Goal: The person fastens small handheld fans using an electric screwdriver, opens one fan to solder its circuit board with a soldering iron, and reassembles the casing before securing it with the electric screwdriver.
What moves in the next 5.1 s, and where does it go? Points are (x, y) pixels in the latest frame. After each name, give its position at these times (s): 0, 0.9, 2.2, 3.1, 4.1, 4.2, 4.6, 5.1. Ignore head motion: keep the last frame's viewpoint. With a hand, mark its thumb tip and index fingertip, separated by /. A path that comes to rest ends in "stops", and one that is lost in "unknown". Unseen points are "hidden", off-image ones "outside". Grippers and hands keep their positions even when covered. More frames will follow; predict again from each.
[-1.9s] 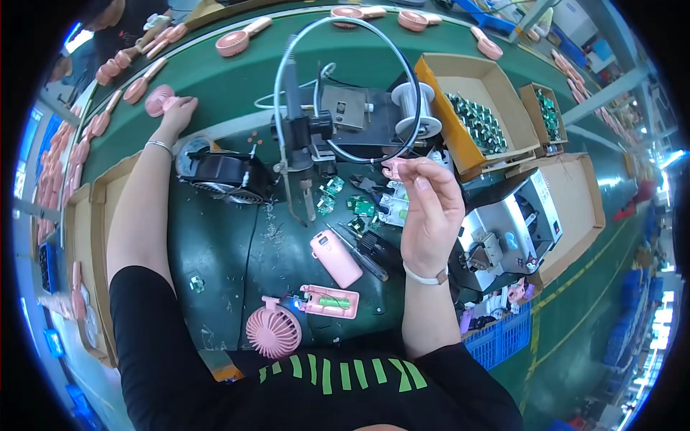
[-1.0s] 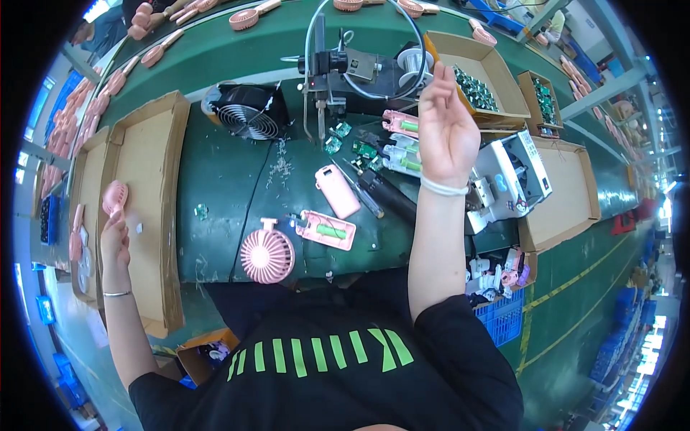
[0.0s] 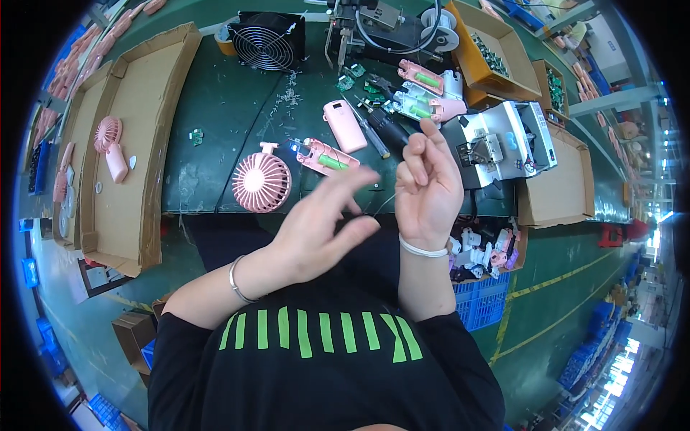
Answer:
pink handheld fan with round grille head: (262, 181) (262, 181) (334, 165) (325, 122) (330, 111) stops
pink fan handle with battery and circuit board: (329, 159) (329, 159) (366, 153) (355, 104) (356, 86) stops
left hand: (372, 220)/(373, 183) (295, 145)/(295, 141) (354, 120)/(352, 124) (327, 92)/(328, 94) (319, 78)/(323, 79) stops
right hand: (435, 144)/(428, 122) (360, 179)/(358, 166) (364, 134)/(363, 123) (373, 103)/(380, 95) (361, 101)/(367, 93) stops

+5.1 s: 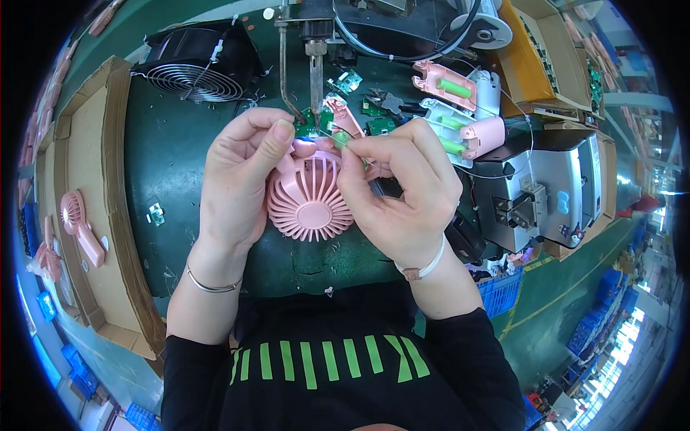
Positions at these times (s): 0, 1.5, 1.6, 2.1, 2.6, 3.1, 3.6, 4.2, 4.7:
pink handheld fan with round grille head: (312, 197) (316, 200) (315, 198) (316, 200) (316, 202) (315, 249) (290, 291) (278, 305) (412, 277)
pink fan handle with battery and circuit board: (345, 130) (351, 146) (351, 145) (340, 123) (339, 120) (348, 188) (335, 272) (324, 359) (289, 298)
left hand: (281, 127)/(290, 121) (285, 126)/(294, 123) (284, 124)/(293, 121) (282, 126)/(293, 120) (285, 124)/(297, 125) (296, 186)/(300, 190) (290, 294)/(269, 245) (260, 324)/(277, 341) (277, 276)/(314, 273)
right hand: (355, 154)/(361, 146) (393, 133)/(398, 129) (401, 132)/(398, 122) (337, 152)/(344, 124) (341, 147)/(346, 127) (389, 169)/(400, 144) (313, 261)/(303, 237) (306, 309)/(287, 306) (395, 333)/(351, 248)

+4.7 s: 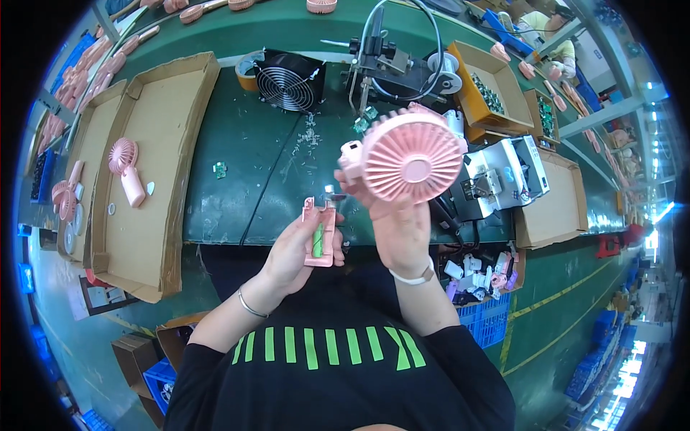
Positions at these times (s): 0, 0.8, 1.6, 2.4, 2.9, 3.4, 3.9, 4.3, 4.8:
pink handheld fan with round grille head: (410, 158) (331, 182) (315, 176) (307, 183) (304, 185) (261, 171) (257, 174) (271, 179) (255, 167)
pink fan handle with battery and circuit board: (319, 235) (318, 257) (320, 254) (322, 260) (322, 261) (305, 233) (307, 233) (312, 237) (297, 232)
left hand: (317, 209)/(340, 220) (319, 223)/(334, 225) (315, 213)/(337, 219) (306, 216)/(334, 216) (300, 215)/(327, 216) (281, 202)/(306, 190) (280, 207)/(301, 186) (294, 213)/(310, 183) (284, 204)/(298, 190)
right hand: (405, 192)/(380, 154) (350, 206)/(352, 187) (349, 252)/(336, 238) (343, 228)/(332, 218) (333, 241)/(319, 227) (309, 254)/(308, 207) (315, 230)/(317, 223) (315, 222)/(328, 206) (356, 181)/(363, 161)

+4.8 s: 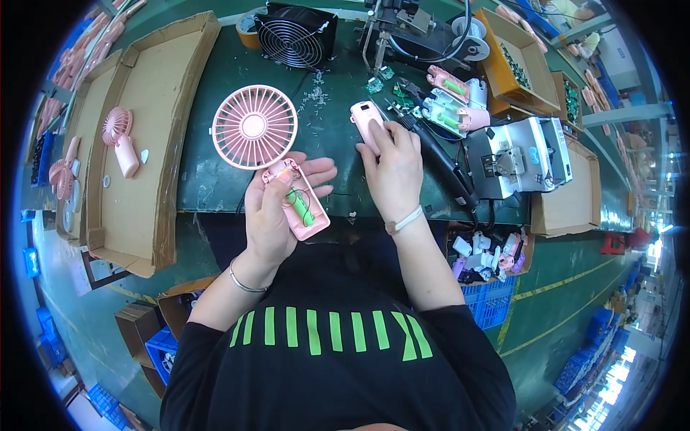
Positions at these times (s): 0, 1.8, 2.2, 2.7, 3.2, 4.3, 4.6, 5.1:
pink handheld fan with round grille head: (254, 128) (266, 134) (282, 149) (298, 138) (276, 161) (317, 141) (306, 137) (296, 152)
pink fan handle with battery and circuit board: (299, 201) (305, 198) (327, 216) (338, 225) (328, 252) (335, 220) (334, 214) (323, 229)
pink handle cover: (369, 125) (302, 189) (324, 210) (348, 219) (337, 247) (335, 216) (333, 211) hidden
black electric screwdriver: (442, 164) (442, 164) (442, 164) (442, 164) (442, 164) (442, 164) (469, 168) (438, 180)
left hand: (286, 170)/(303, 154) (307, 178)/(307, 154) (322, 206)/(331, 160) (309, 199)/(349, 169) (304, 244)/(329, 214) (336, 209)/(339, 173) (331, 206)/(333, 166) (317, 212)/(339, 190)
right hand: (368, 147)/(377, 126) (318, 218)/(318, 182) (328, 206)/(315, 206) (360, 192)/(321, 227) (353, 236)/(305, 251) (480, 202)/(454, 192) (540, 218)/(513, 187) (538, 204)/(404, 154)

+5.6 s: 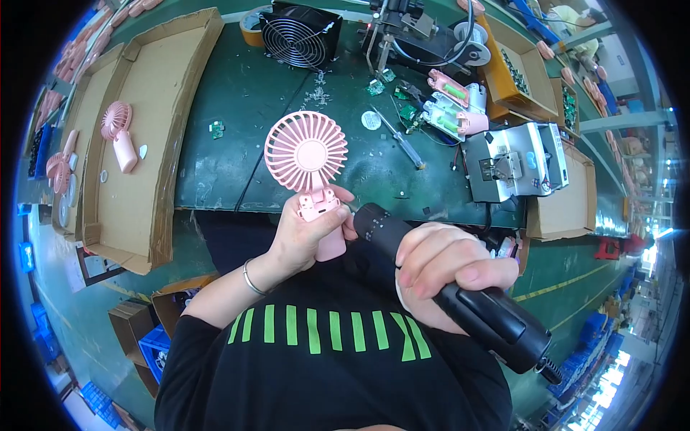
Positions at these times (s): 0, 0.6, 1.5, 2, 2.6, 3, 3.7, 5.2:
pink handheld fan: (120, 134) (120, 134) (120, 134) (120, 134) (120, 134) (120, 134) (120, 134) (216, 105)
pink handheld fan with round grille head: (306, 153) (300, 183) (330, 163) (332, 166) (297, 127) (225, 87) (165, 23) (147, 8)
pink fan handle with battery and circuit board: (325, 225) (324, 232) (332, 222) (326, 224) (299, 197) (240, 171) (174, 96) (166, 4)
pink handle cover: hidden hidden hidden hidden (311, 195) (257, 166) (197, 96) hidden
black electric screwdriver: (453, 286) (402, 332) (419, 319) (421, 314) (429, 223) (427, 237) (420, 230) (423, 209)
left hand: (344, 210)/(349, 197) (346, 239)/(346, 214) (356, 222)/(360, 208) (357, 224)/(362, 208) (319, 188)/(305, 156) (260, 149)/(247, 127) (191, 81)/(184, 62) (252, 160)/(244, 115)
right hand: (451, 310)/(474, 272) (448, 398)/(407, 379) (424, 366)/(412, 341) (415, 342)/(423, 319) (401, 209)/(396, 194) (402, 227)/(382, 201) (411, 241)/(380, 198) (446, 217)/(387, 184)

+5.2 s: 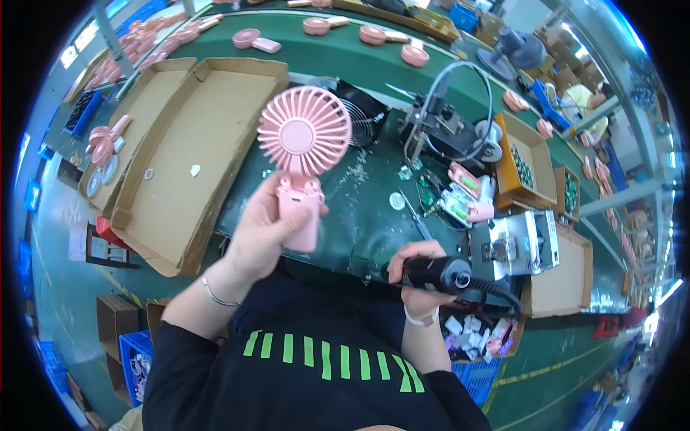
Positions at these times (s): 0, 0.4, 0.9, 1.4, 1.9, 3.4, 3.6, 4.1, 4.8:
pink handheld fan: (302, 164) (361, 219) (354, 226) (363, 234) (350, 235) (348, 243) (348, 244) (348, 246) (355, 247)
black electric screwdriver: (429, 274) (447, 280) (443, 281) (442, 281) hidden (464, 323) (452, 321) (437, 329) (450, 336)
left hand: (309, 212)/(306, 174) (355, 253)/(365, 227) (356, 261)/(364, 229) (361, 263)/(376, 243) (362, 268)/(365, 254) (370, 267)/(371, 256) (370, 268)/(372, 259) (369, 277)/(374, 267) (372, 278)/(373, 270)
right hand: (446, 281)/(404, 253) (479, 304)/(421, 254) (475, 304)/(419, 254) (454, 288)/(418, 257) unknown

